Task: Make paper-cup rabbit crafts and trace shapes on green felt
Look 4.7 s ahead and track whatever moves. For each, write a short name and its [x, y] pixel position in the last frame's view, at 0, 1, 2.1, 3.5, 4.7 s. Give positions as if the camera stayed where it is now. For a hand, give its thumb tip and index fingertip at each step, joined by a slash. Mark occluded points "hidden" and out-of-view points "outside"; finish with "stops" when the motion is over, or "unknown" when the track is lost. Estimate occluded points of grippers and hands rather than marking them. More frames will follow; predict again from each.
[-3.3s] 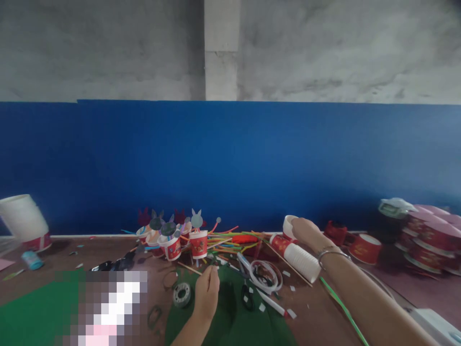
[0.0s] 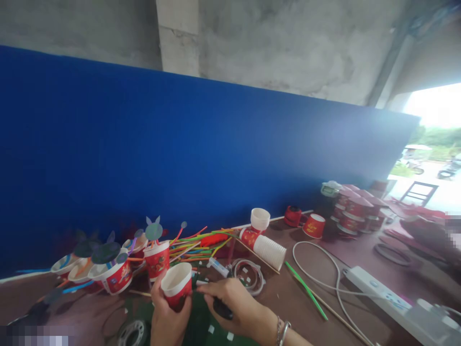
red and white paper cup: [177, 286] [184, 287] [190, 281] [184, 282] [189, 280]
left hand: [187, 288]/[163, 271] [186, 286]/[167, 269] [187, 288]/[185, 292] [185, 289]/[186, 294] [192, 291]/[192, 299]
right hand: [211, 306]/[199, 301] [216, 300]/[202, 294] [219, 311]/[203, 298] [211, 314]/[200, 299] [212, 314]/[202, 304]

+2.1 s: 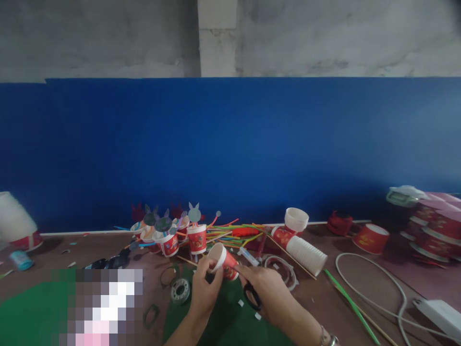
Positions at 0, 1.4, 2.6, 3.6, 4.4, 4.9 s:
black-handled scissors: [249, 289] [247, 289] [247, 288] hidden [258, 268] [256, 270]
left hand: [221, 266]/[220, 269] [220, 267]/[220, 271] [225, 270]/[226, 276] [219, 261]/[217, 251] [228, 270]/[215, 250] [225, 267]/[212, 248]

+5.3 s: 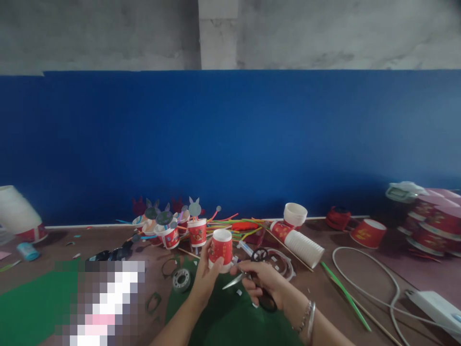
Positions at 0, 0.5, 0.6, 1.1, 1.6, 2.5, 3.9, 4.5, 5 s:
red and white paper cup: [222, 250] [227, 251] [227, 251] [215, 247] [228, 255] [213, 253] stops
black-handled scissors: [251, 277] [252, 275] [253, 274] [257, 266] [260, 267] [235, 295] [237, 294] [237, 292] hidden
left hand: [219, 257]/[212, 238] [220, 253]/[216, 241] [220, 254]/[217, 240] [214, 254]/[210, 255] [225, 260]/[229, 254] [208, 246]/[216, 245] [211, 246]/[215, 243] stops
right hand: [239, 264]/[233, 272] [250, 277]/[248, 281] [246, 271]/[246, 280] [247, 263]/[248, 270] [238, 251]/[236, 257] [235, 282]/[230, 280] stops

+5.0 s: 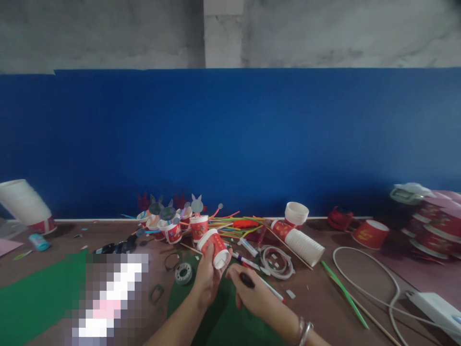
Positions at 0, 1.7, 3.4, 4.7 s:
black-handled scissors: hidden [238, 287] [243, 276] [243, 280]
left hand: [213, 242]/[215, 239] [215, 244]/[215, 239] [218, 246]/[222, 248] [219, 245]/[223, 246]

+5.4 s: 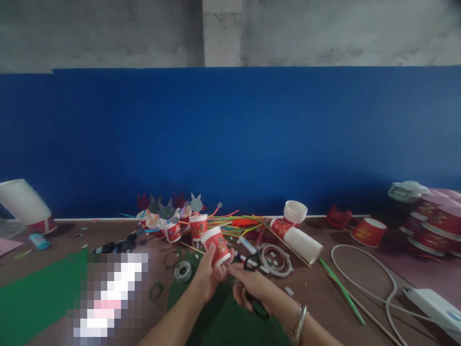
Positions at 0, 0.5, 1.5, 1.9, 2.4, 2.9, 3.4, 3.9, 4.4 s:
red and white paper cup: [216, 247] [214, 247] [223, 253] [226, 255] [219, 251] [221, 253] stops
black-handled scissors: [250, 291] [247, 280] [250, 286] [249, 292] [249, 279] [246, 283] stops
right hand: [231, 266]/[225, 281] [232, 266]/[224, 283] [232, 265]/[234, 270] [233, 266]/[231, 266] [239, 259]/[234, 257] [236, 262]/[232, 262] [236, 264]/[233, 264] stops

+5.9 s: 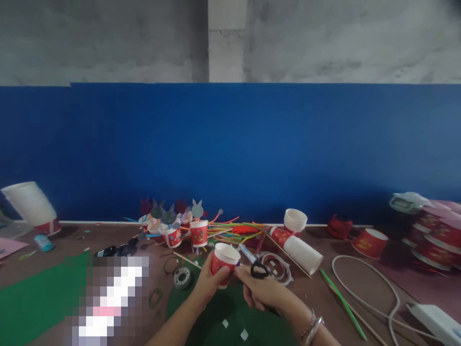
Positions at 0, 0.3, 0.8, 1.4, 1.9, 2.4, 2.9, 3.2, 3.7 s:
red and white paper cup: [225, 262] [215, 257] [208, 254] [215, 260] [219, 259] [214, 259] stops
black-handled scissors: [255, 273] [243, 290] [235, 281] stops
thin wooden stick: [189, 260] [189, 260] [189, 260] [240, 245] [252, 234] [227, 251] [223, 255] [223, 255] [227, 257]
left hand: [228, 266]/[226, 252] [220, 256]/[214, 246] [220, 262]/[205, 242] [222, 266]/[205, 248] [229, 270]/[223, 250] [221, 262]/[221, 257] stops
right hand: [236, 267]/[234, 285] [245, 274]/[240, 265] [234, 269]/[230, 264] [252, 244]/[249, 250] [284, 231]/[274, 231] [246, 258]/[236, 256] [246, 266]/[234, 265] [245, 266]/[234, 267] [243, 267]/[234, 269]

